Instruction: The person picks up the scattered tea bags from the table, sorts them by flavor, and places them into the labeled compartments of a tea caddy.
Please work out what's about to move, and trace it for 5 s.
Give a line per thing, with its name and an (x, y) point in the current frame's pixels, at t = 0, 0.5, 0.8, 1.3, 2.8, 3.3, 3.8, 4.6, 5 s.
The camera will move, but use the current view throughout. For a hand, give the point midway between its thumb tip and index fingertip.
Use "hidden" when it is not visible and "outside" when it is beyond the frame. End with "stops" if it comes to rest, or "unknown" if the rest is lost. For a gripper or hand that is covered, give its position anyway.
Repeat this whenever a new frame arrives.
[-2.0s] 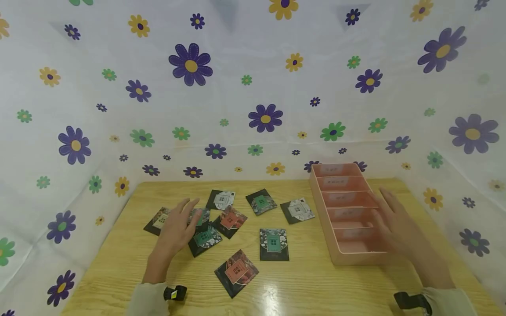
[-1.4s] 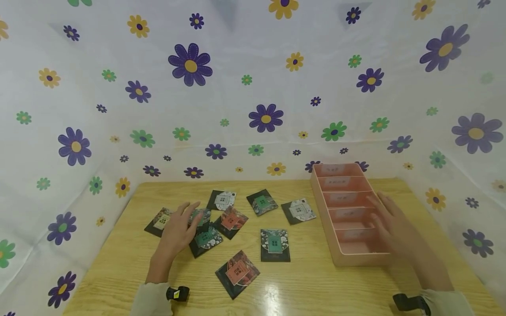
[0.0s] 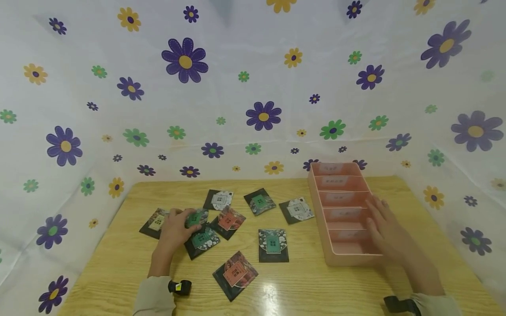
green tea bag: (196, 219) (197, 219) (198, 220) (196, 222) (198, 213) (201, 210) (206, 212) (222, 208) (231, 207)
left hand: (201, 216) (201, 218) (200, 219) (200, 218) (199, 205) (201, 204) (207, 205) (220, 202) (230, 201)

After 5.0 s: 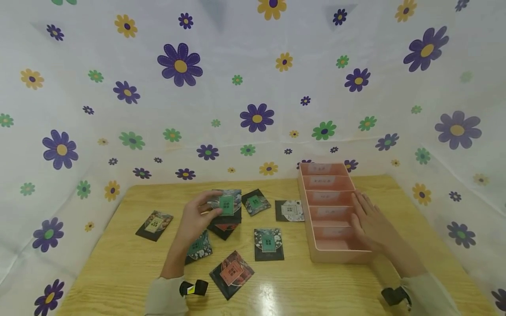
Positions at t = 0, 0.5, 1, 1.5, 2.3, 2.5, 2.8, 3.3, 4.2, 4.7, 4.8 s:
green tea bag: (226, 206) (241, 204) (253, 200) (264, 195) (281, 190) (287, 188) (292, 188) (299, 186) (317, 184) (320, 188) (320, 189)
left hand: (225, 201) (239, 198) (250, 195) (260, 191) (277, 187) (282, 184) (288, 183) (294, 181) (309, 179) (311, 184) (311, 185)

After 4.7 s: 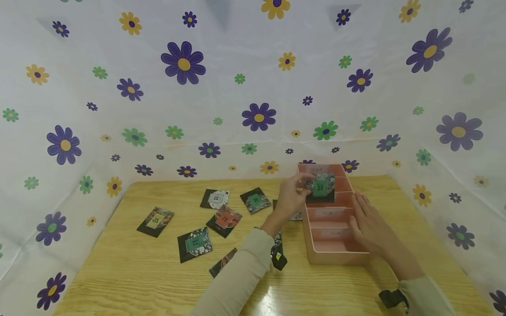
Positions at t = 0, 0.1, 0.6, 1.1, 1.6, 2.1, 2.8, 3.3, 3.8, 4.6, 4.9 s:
green tea bag: (320, 188) (320, 189) (320, 193) (320, 194) (317, 200) stops
white tea bag: (296, 215) (296, 215) (296, 215) (296, 215) (296, 215) (296, 215) (296, 215) (296, 215) (296, 210) (285, 212) (281, 211)
left hand: (312, 184) (312, 185) (311, 190) (311, 192) (310, 192) (304, 190) (293, 194) (293, 196) (293, 205) (288, 206) (282, 203)

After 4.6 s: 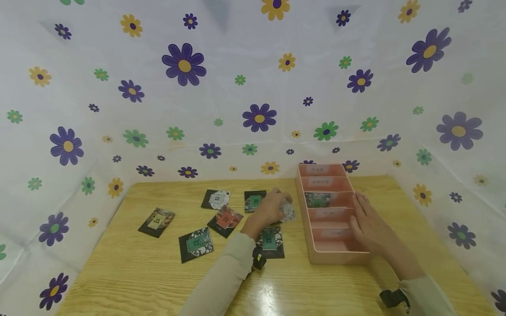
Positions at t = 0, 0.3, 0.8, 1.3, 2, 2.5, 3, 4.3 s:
white tea bag: (285, 212) (282, 210) (276, 210) (271, 211) (271, 208) (277, 210) (286, 213) (310, 219)
left hand: (289, 206) (283, 203) (277, 202) (272, 202) (270, 201) (275, 203) (282, 205) (306, 211)

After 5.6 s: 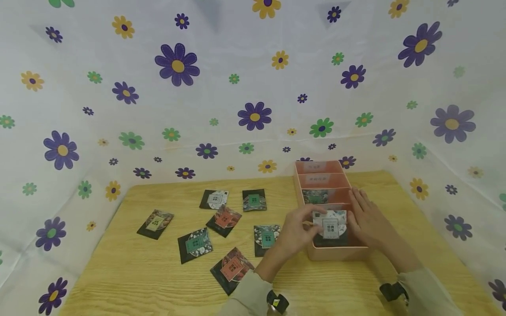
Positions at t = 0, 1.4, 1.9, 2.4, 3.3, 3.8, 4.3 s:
left hand: (324, 218) (320, 225) (307, 216) (286, 214) (272, 234) (272, 239) (275, 235)

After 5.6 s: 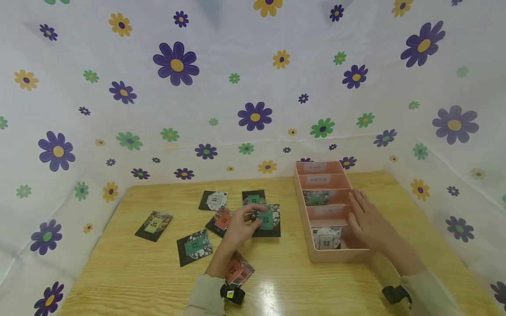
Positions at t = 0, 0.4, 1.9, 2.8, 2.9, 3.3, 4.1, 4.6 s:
teal floral tea bag: (266, 220) (269, 218) (286, 185) (297, 180) (300, 179) (304, 176) (312, 170) (315, 170)
left hand: (266, 214) (268, 210) (280, 181) (290, 173) (292, 173) (295, 171) (302, 166) (305, 168)

